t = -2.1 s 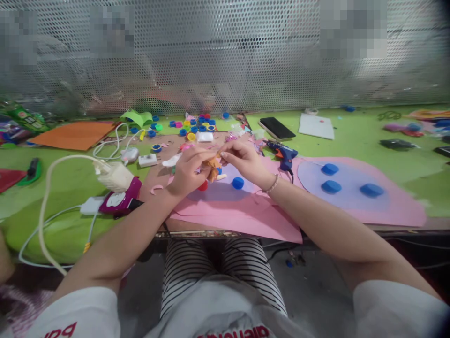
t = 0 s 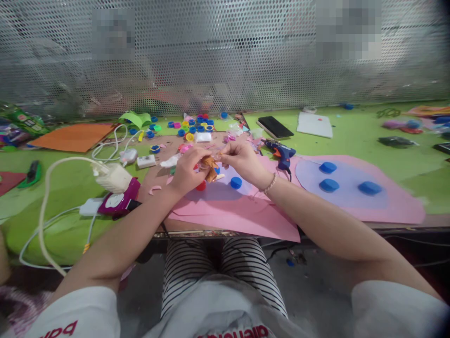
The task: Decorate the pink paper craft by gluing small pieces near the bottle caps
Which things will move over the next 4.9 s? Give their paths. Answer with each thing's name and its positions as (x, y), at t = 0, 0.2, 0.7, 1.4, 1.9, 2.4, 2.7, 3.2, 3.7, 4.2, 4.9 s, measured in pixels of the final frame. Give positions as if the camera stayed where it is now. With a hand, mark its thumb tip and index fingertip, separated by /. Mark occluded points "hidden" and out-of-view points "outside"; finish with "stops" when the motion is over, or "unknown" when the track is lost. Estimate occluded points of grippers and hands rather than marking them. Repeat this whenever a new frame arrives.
left hand: (206, 163)/(213, 157) (207, 165)/(214, 155) (200, 159)/(204, 151) (201, 155)/(210, 149) (202, 156)/(211, 152) (201, 158)/(211, 154) (201, 158)/(211, 154) (202, 158)/(211, 154) (204, 160)/(213, 156) stops
right hand: (212, 157)/(221, 159) (211, 158)/(221, 160) (221, 146)/(230, 149) (253, 140)/(251, 143) (259, 151)/(256, 153) (257, 147)/(253, 148) (253, 154)/(251, 156) (262, 147)/(258, 148) (256, 150)/(257, 150) (235, 151)/(235, 152) (277, 196)/(275, 202)

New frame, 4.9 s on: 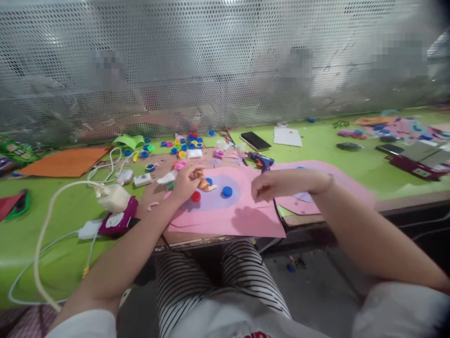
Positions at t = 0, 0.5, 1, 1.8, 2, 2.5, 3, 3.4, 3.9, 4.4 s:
orange clay in clear plastic wrapper: (200, 178) (202, 179) (203, 178) (204, 172) (202, 170) (202, 173) (203, 171) (196, 168) (200, 171) (196, 169)
small piece of orange clay: hidden hidden hidden (215, 166) (216, 165) (219, 170) (223, 163) (227, 154) (226, 163) (226, 176)
left hand: (199, 177)/(206, 169) (202, 178)/(203, 165) (202, 181)/(207, 169) (210, 179)/(211, 167) (206, 174)/(208, 168) (209, 178)/(206, 173) (208, 176)/(205, 174) (202, 171)/(200, 166) (206, 175)/(205, 164) (203, 171)/(201, 163)
right hand: (262, 200)/(260, 205) (243, 184)/(237, 191) (207, 183)/(201, 175) (217, 161)/(219, 163) (218, 161)/(220, 163) (211, 174)/(211, 167) (217, 164)/(216, 164) (229, 150)/(229, 151) (218, 166)/(227, 164) (221, 171)/(211, 160)

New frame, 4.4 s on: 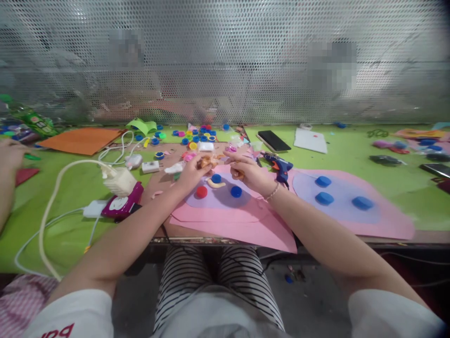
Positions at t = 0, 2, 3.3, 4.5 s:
small piece of orange clay: (238, 174) (236, 162) hidden (215, 164)
left hand: (213, 166)/(212, 156) (209, 168)/(210, 154) (200, 151)/(223, 167) (216, 165)/(218, 162)
right hand: (232, 167)/(223, 154) (231, 168)/(229, 156) (206, 196)/(195, 173) (219, 178)/(212, 154)

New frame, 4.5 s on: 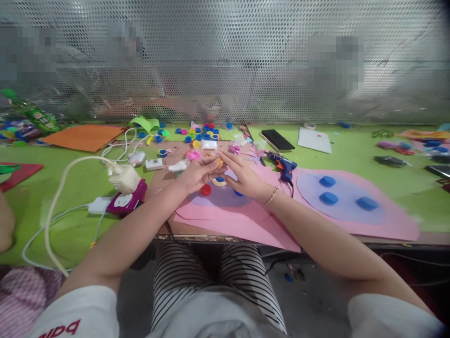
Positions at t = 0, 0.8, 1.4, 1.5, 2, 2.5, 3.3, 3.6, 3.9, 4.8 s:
small piece of orange clay: (219, 162) (222, 171) (228, 163) (228, 164) (221, 170) (225, 166) (219, 172) (217, 171) (213, 167) (211, 161)
left hand: (221, 164)/(223, 160) (225, 171)/(224, 172) (222, 171)/(221, 168) (222, 171)/(221, 167) (218, 170)/(224, 164) (225, 170)/(225, 165) (225, 168)/(218, 166) (223, 164)/(216, 165) (217, 155)/(216, 165) (214, 162)/(212, 156)
right hand: (224, 176)/(218, 152) (221, 173)/(217, 166) (237, 153)/(238, 157) (236, 154)/(237, 158) (225, 163)/(224, 161) (230, 159)/(222, 161) (227, 163)/(219, 166) (228, 163)/(220, 165) (229, 162)/(219, 163) (229, 162)/(222, 167)

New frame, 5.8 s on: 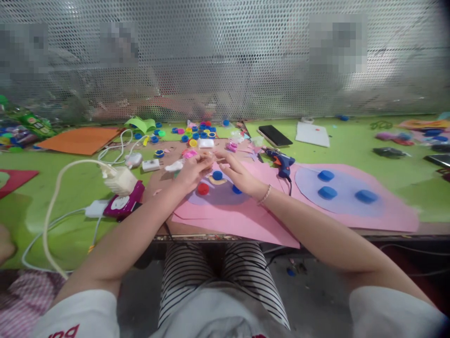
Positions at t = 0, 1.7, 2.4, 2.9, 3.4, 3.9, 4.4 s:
left hand: (214, 158)/(211, 158) (220, 169)/(229, 158) (229, 160)/(245, 158) (221, 156)/(236, 148) unknown
right hand: (221, 165)/(213, 155) (207, 196)/(196, 165) (224, 161)/(226, 132) (219, 168)/(214, 145) (216, 178)/(209, 151) (210, 186)/(201, 158) (213, 188)/(202, 159)

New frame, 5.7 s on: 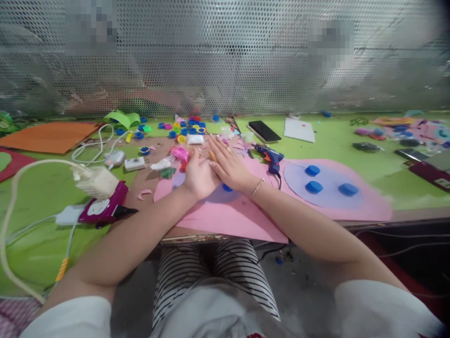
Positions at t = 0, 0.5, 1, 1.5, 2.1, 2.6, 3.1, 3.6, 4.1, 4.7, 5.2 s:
left hand: (199, 146)/(224, 144) (196, 171)/(184, 163) (205, 147)/(222, 143) (216, 150)/(219, 154) (219, 152)/(217, 158) (213, 147)/(216, 153) (217, 155)/(213, 152) (214, 151)/(211, 151) (216, 154)/(214, 153) (218, 153)/(215, 152) (215, 152)/(211, 150)
right hand: (210, 164)/(206, 141) (193, 201)/(184, 166) (208, 165)/(205, 142) (220, 153)/(215, 134) (214, 169)/(209, 142) (218, 160)/(212, 139) (217, 156)/(215, 153) (219, 154)/(217, 150) (219, 154)/(218, 154) (217, 156)/(214, 153) (218, 157)/(214, 151)

